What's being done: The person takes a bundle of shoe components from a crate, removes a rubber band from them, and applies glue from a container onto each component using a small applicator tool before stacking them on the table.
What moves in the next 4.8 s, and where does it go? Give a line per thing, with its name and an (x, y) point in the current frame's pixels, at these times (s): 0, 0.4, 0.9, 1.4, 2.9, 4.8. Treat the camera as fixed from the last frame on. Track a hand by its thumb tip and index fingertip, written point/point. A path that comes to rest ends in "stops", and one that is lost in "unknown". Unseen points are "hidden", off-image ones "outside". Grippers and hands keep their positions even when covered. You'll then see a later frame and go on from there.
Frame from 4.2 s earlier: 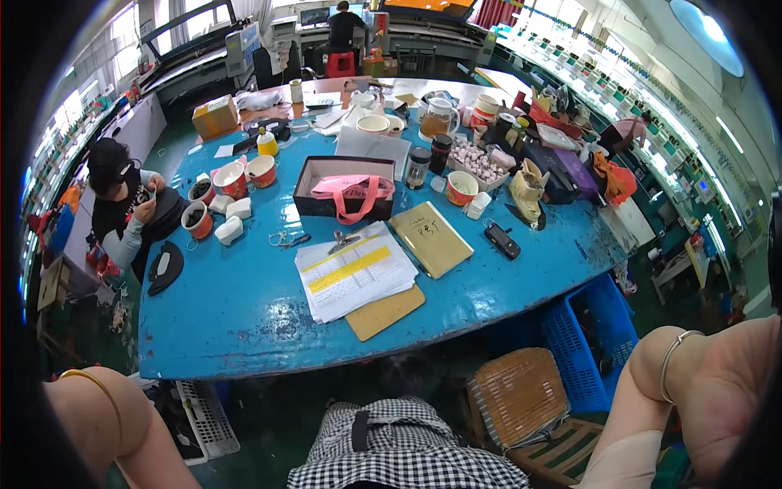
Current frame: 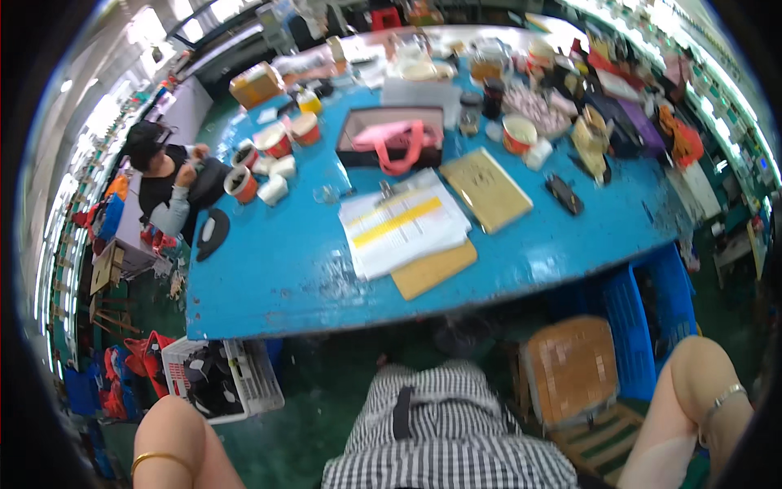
black handheld scanner: (563, 194) (563, 194) (563, 194) (563, 194) (562, 196) (563, 235)
stained cream glue container: (591, 141) (591, 141) (591, 141) (591, 141) (591, 141) (600, 176)
glue-spotted black mat: (591, 170) (591, 170) (591, 170) (591, 170) (591, 170) (606, 210)

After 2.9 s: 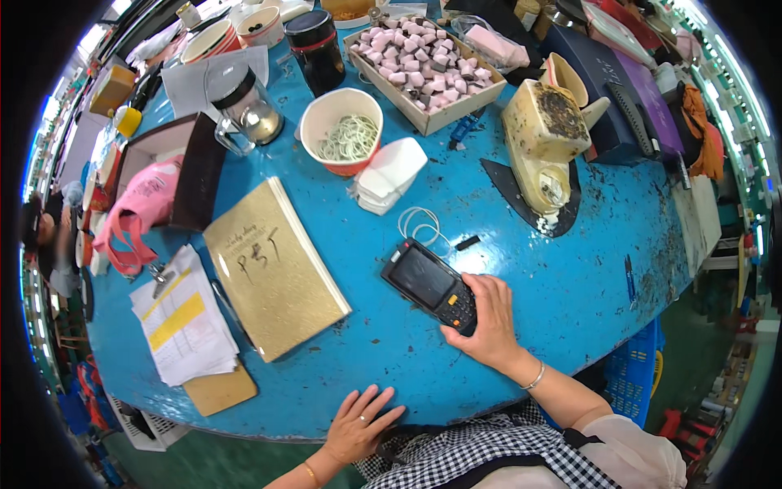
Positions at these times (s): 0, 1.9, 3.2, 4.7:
black handheld scanner: (430, 285) (396, 373) (396, 384) (396, 384)
stained cream glue container: (544, 141) (546, 230) (549, 325) (545, 327)
glue-spotted black mat: (538, 208) (542, 298) (548, 371) (558, 346)
metal clip glue applicator: hidden (552, 288) (550, 330) (562, 332)
left hand: (387, 433)/(401, 408) (383, 391)/(385, 347) (528, 352)/(554, 319) (522, 320)/(578, 283)
right hand: (443, 327)/(464, 275) (568, 227)/(552, 149) (562, 344)/(564, 335) (577, 342)/(581, 334)

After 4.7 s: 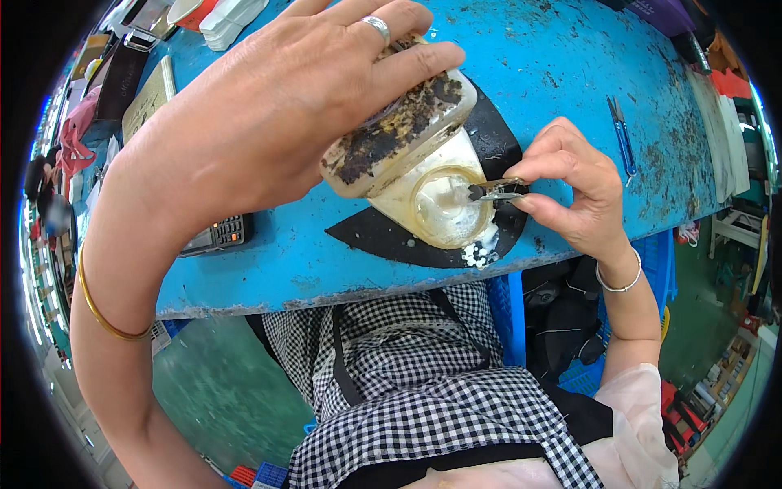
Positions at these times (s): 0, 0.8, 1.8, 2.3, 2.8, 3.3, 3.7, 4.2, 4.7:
stained cream glue container: (409, 141) (413, 130) (424, 94) (417, 68) (409, 68) (409, 68) (409, 68) (409, 66) (426, 9)
glue-spotted black mat: (434, 232) (434, 232) (434, 232) (434, 232) (434, 232) (434, 232) (434, 232) (451, 182) (449, 108)
metal clip glue applicator: (495, 191) (496, 186) (498, 162) (495, 154) (542, 117) (553, 121) (518, 161) (540, 68) (541, 5)
left hand: (345, 116)/(457, 49) (373, 71)/(472, 44) (348, 75)/(475, 28) (338, 115)/outside (378, 194)/(339, 122) (337, 184)/(334, 138) (340, 189)/(332, 136) (325, 78)/(331, 64) outside
right hand: (513, 203)/(512, 177) (519, 193)/(520, 172) (505, 182)/(508, 164) (506, 170)/(508, 155) (535, 141)/(533, 122) (542, 149)/(534, 138) (525, 174)/(523, 157) (531, 100)/(506, 91) (526, 41)/(506, 37)

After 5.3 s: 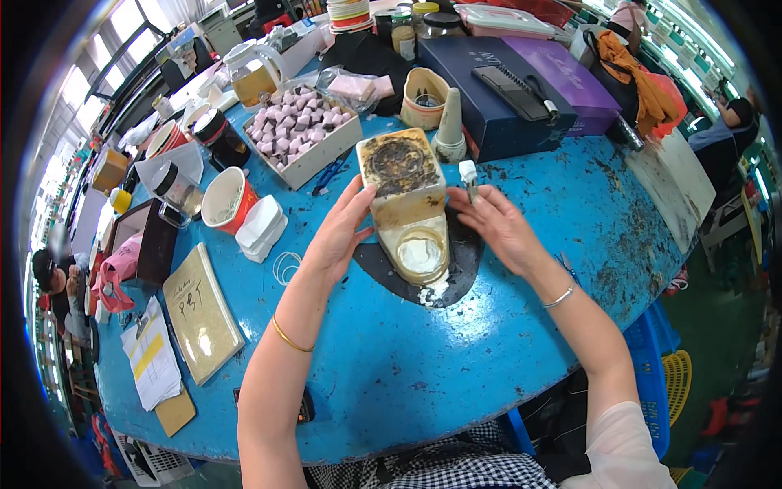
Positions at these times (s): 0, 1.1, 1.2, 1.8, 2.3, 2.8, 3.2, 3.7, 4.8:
metal clip glue applicator: (469, 178) (456, 240) stops
blue thread snips: (567, 267) (567, 267) (567, 267) (541, 289) (540, 276) (542, 304) (538, 311) stops
stack of white pads: (262, 229) (262, 229) (262, 229) (262, 229) (262, 229) (280, 207) (293, 242) (296, 248) (219, 255)
left hand: (373, 182)/(369, 173) (358, 415)/(362, 411) (354, 414)/(357, 411) (326, 418)/(320, 415) (285, 377)/(251, 353) (289, 226)/(260, 201) (293, 266)/(273, 232) (293, 272)/(288, 239) (302, 243)/(313, 242)
right hand: (479, 200)/(468, 199) (540, 215)/(531, 210) (564, 220)/(556, 218) (545, 294)/(553, 280) (556, 271)/(560, 264) (556, 309)/(556, 307) (310, 247)/(317, 229) (302, 255)/(305, 241) (404, 234)/(363, 148)

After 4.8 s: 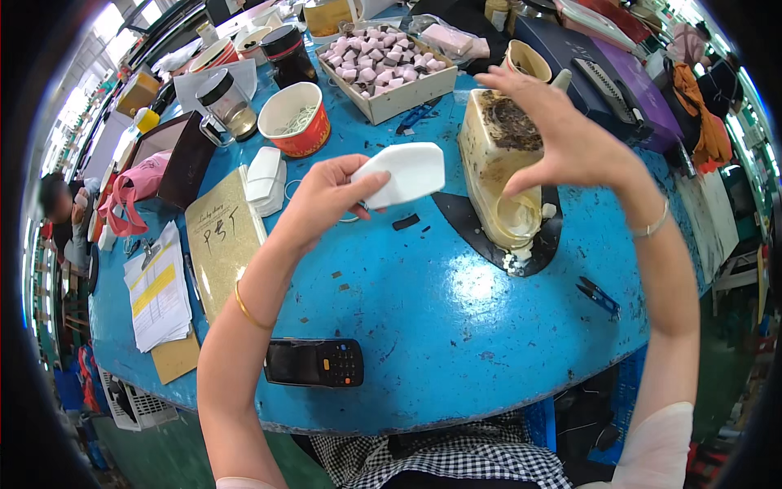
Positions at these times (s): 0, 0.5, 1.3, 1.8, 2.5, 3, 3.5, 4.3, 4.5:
black handheld scanner: (313, 363) (313, 363) (313, 363) (319, 361) (209, 242) (199, 264) stops
single white pad: (400, 174) (428, 142) (463, 131) stops
bundle of black shoe uppers: hidden hidden hidden hidden hidden (601, 368) (583, 362) (608, 379) (536, 419)
white rubber band: hidden hidden hidden hidden hidden hidden (594, 349) (605, 409) (560, 448)
left hand: (392, 176)/(396, 179) (424, 140)/(418, 147) (435, 129)/(439, 98) (316, 389)/(307, 331) (206, 271)/(192, 230) (316, 348)/(330, 322) (399, 386)/(413, 380) (440, 411)/(444, 378) (523, 445)/(526, 396)
right hand: (507, 190)/(484, 93) (534, 162)/(496, 82) (528, 165)/(488, 86) (548, 330)/(540, 312) (540, 359)/(540, 356) (625, 359)/(624, 354) (581, 373)/(585, 377) (615, 386)/(620, 372) (572, 417)/(579, 402)

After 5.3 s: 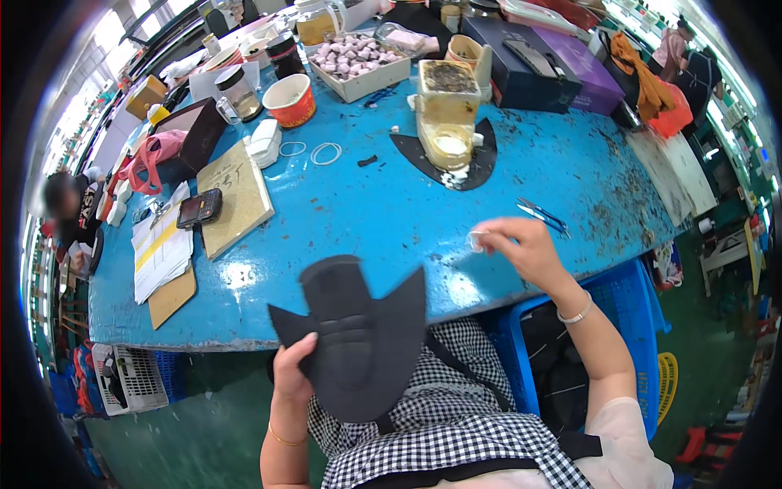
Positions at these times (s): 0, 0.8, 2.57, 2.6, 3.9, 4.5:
metal clip glue applicator: (478, 141) (488, 154) (462, 179) (452, 199) (480, 196) (425, 258)
bundle of black shoe uppers: (352, 339) (410, 279) (422, 267) (421, 266) (413, 263) (419, 266)
white rubber band: (478, 241) (350, 192) stops
single black shoe upper: (352, 339) (408, 274) (417, 261) (416, 261) (406, 256) (304, 271)
left hand: (310, 337)/(331, 319) (383, 281)/(387, 270) (425, 340)/(428, 320) (425, 340)/(429, 320) (416, 330)/(429, 308) (421, 350)/(424, 317)
right hand: (478, 244)/(470, 240) (483, 165)/(488, 153) (466, 183)/(466, 173) (460, 200)/(460, 188) (492, 189)/(482, 184) (430, 265)/(428, 249)

